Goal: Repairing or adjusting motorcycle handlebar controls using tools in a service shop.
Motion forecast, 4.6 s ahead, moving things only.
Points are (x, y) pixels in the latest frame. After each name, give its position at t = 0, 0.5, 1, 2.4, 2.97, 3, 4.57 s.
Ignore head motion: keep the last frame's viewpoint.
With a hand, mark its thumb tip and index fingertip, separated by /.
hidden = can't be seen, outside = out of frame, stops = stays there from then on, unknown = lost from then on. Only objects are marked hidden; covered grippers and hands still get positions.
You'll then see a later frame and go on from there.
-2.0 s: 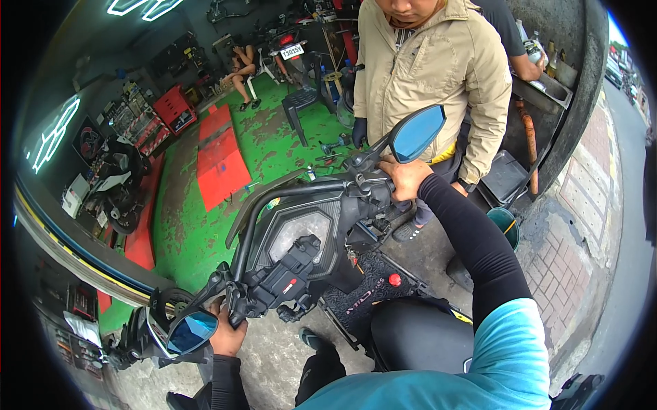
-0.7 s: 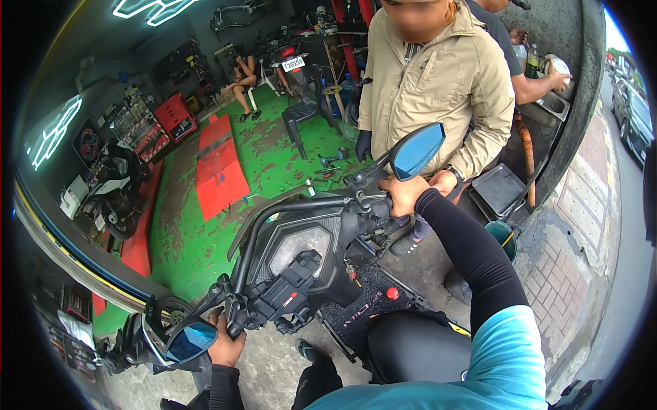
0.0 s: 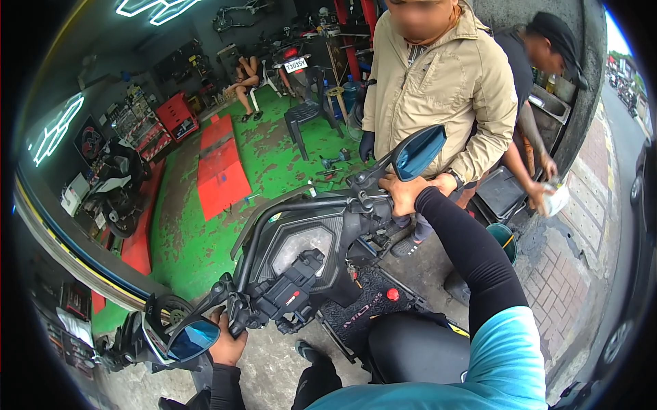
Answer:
black scooter handlebar with mirrors: (307, 257) (309, 257) (314, 258) (301, 257) (300, 251) (301, 250) (291, 240)
left hand: (244, 334)/(228, 314) (244, 335)/(229, 314) (242, 334)/(227, 315) (242, 333)/(225, 311) (241, 331)/(224, 311) (241, 331)/(224, 311) (223, 325)/(215, 309)
right hand: (395, 208)/(381, 185) (395, 208)/(381, 184) (397, 214)/(386, 192) (395, 210)/(387, 191) (393, 211)/(387, 190) (392, 212)/(387, 191) (465, 394)/(478, 387)

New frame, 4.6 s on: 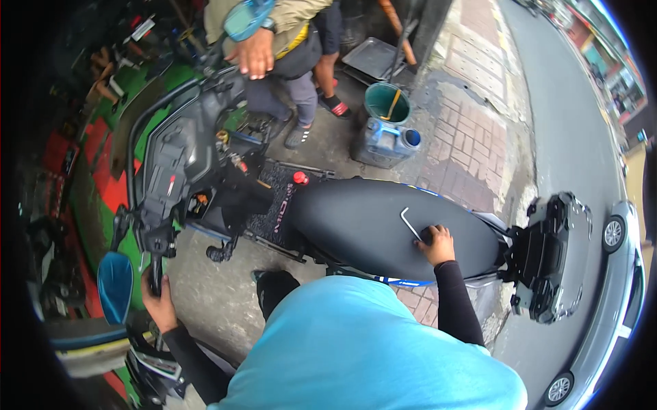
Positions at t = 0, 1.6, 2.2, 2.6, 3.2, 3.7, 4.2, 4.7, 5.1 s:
black scooter handlebar with mirrors: (180, 164) (218, 147) (218, 147) (218, 147) (200, 160) (198, 172) (195, 176) (198, 170) (199, 168)
silver L-shaped hex key: (409, 222) hidden (216, 297) (200, 298) hidden hidden hidden hidden hidden
left hand: (164, 280)/(151, 269) (290, 405)/(292, 405) (209, 327)/(202, 309) (202, 297)/(212, 297) (144, 268)/(145, 266) (163, 276)/(161, 273) stops
right hand: (423, 242)/(432, 230) (281, 292)/(284, 282) (238, 313)/(232, 304) (255, 265)/(254, 251) (278, 94)/(256, 66) (254, 86)/(241, 74) (247, 85)/(237, 75) (249, 85)/(233, 70) (253, 84)/(245, 73)

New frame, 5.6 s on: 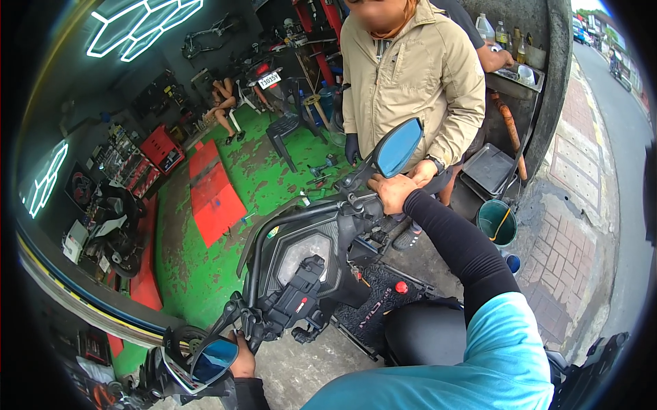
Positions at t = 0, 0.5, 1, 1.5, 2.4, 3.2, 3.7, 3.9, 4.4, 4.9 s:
silver L-shaped hex key: hidden hidden hidden hidden (223, 347) outside (241, 409) (238, 404) (231, 390) (224, 373)
left hand: (239, 336)/(235, 332) (239, 337)/(235, 334) (238, 336)/(235, 332) (241, 332)/(242, 333) (226, 348)/(234, 348) outside (234, 390)/(233, 385) (226, 373)/(225, 369) (232, 343)/(233, 340) (243, 334)/(246, 334)
right hand: (385, 202)/(375, 187) (384, 202)/(375, 188) (386, 203)/(375, 188) (392, 202)/(378, 187) (442, 249)/(449, 219) (405, 378)/(422, 368) (378, 397)/(386, 393) (374, 390)/(380, 384) (378, 377)/(384, 377) (372, 387)/(377, 387)

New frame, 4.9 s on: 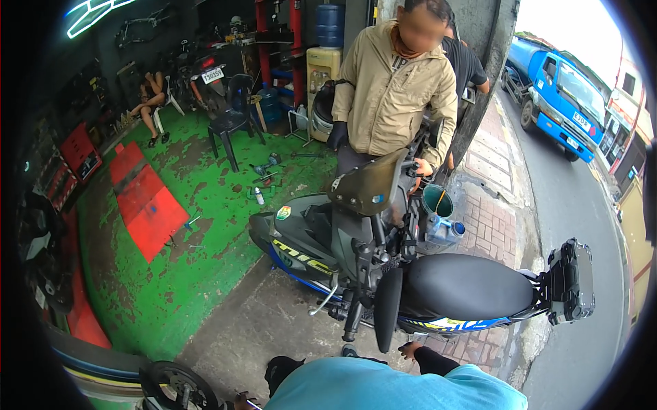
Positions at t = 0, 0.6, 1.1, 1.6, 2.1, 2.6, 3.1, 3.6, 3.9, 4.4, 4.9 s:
black scooter handlebar with mirrors: (382, 231) (382, 231) (382, 231) (382, 231) (382, 231) (382, 231) (382, 231) (382, 231) (395, 223) (403, 229) (384, 217)
silver L-shaped hex key: (250, 403) (210, 406) (193, 365) (180, 313) (168, 279) (158, 265) (155, 255) (154, 257) (154, 253) (144, 266) (153, 242)
left hand: (252, 348)/(253, 348) (203, 384)/(205, 386) (194, 367)/(194, 368) (180, 315)/(179, 317) (169, 279)/(167, 281) (161, 266)/(161, 267) (158, 250)/(160, 253) (159, 249)/(160, 253) (158, 241)/(159, 245) (151, 253)/(151, 256) (158, 229)/(159, 233)
right hand: (396, 351)/(396, 353) (338, 346)/(343, 342) (275, 264)/(293, 249) (374, 154)/(390, 164) (394, 163)/(411, 184) (297, 198)/(322, 187) (275, 337)/(304, 336) (298, 294)/(312, 291) (341, 304)/(385, 313) (369, 340)/(408, 335) (338, 344)/(361, 369)

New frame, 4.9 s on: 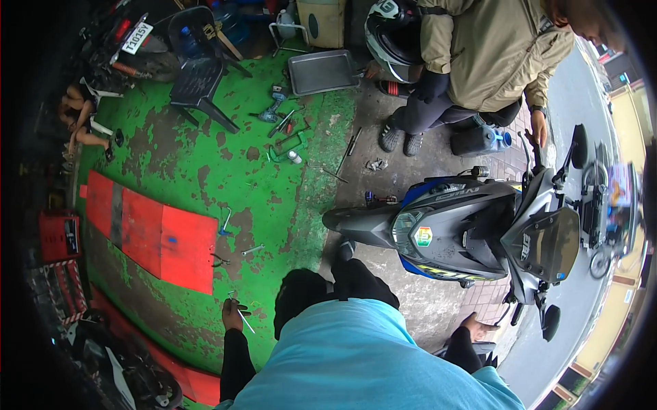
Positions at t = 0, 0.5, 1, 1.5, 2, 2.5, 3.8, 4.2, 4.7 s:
silver L-shaped hex key: (244, 320) (230, 318) (218, 305) (223, 296) (211, 239) (215, 240) (223, 295) (239, 328) (201, 315)
left hand: (233, 301)/(237, 303) (229, 312)/(233, 315) (220, 300)/(221, 302) (225, 292)/(224, 289) (215, 240)/(219, 237) (220, 241)/(224, 238) (225, 300)/(225, 294) (246, 331)/(246, 325) (207, 316)/(207, 309)
right hand: (479, 311)/(501, 324) (402, 282)/(403, 287) (385, 261)/(386, 257) (400, 270)/(400, 265) (402, 278)/(402, 275) (400, 296)/(399, 295) (399, 268)/(401, 272) (393, 260)/(394, 264) (397, 261)/(400, 258)

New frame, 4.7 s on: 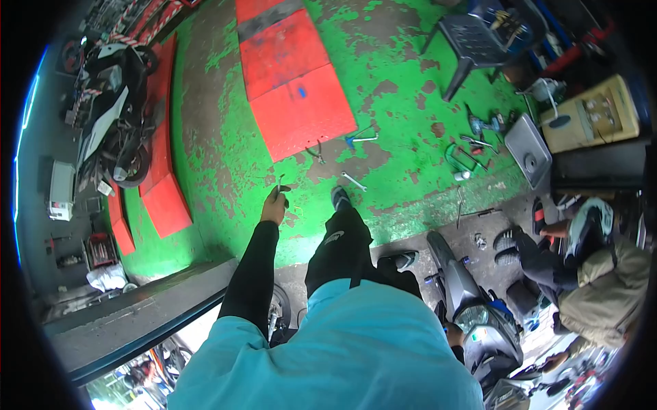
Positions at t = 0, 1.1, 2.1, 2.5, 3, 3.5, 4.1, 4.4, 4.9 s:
silver L-shaped hex key: (278, 189) (321, 163) (367, 141) (355, 141) (381, 155) (382, 158) (381, 162) (377, 162) (396, 151)
dark metal pliers: (316, 153) (317, 155) (364, 142) (350, 143) (374, 160) (376, 162) (376, 167) (373, 168) (394, 157)
blue-handled hex wrench: (350, 141) (350, 141) (355, 147) (363, 156) (374, 169) (376, 170) (376, 174) (372, 175) (391, 166)
silver L-shaped socket wrench: (365, 138) (365, 138) (373, 140) (361, 138) (388, 153) (391, 157) (388, 159) (384, 160) (401, 146)
silver combination wrench: (354, 181) (351, 184) (445, 214) (467, 225) (457, 204) (490, 220) (476, 230) (475, 228) (506, 190)
small silver L-shaped wrench: hidden hidden (465, 196) (465, 196) (466, 194) (493, 214) (479, 222) (478, 221) (500, 182)
long dark T-handle wrench: (477, 213) (477, 213) (477, 213) (477, 213) (477, 213) (477, 221) (466, 231) (464, 230) (491, 201)
left hand: (285, 196)/(290, 190) (314, 164)/(324, 159) (362, 146)/(361, 139) (355, 147)/(350, 142) (379, 160)/(378, 161) (380, 164)/(379, 166) (378, 167)/(377, 169) (375, 168)/(374, 170) (396, 158)/(396, 158)
right hand: (446, 325)/(446, 324) (359, 192)/(360, 188) (441, 215)/(443, 224) (464, 223)/(462, 230) (457, 209)/(462, 203) (487, 218)/(487, 228) (469, 225)/(468, 233) (465, 224)/(466, 231) (493, 191)/(494, 193)

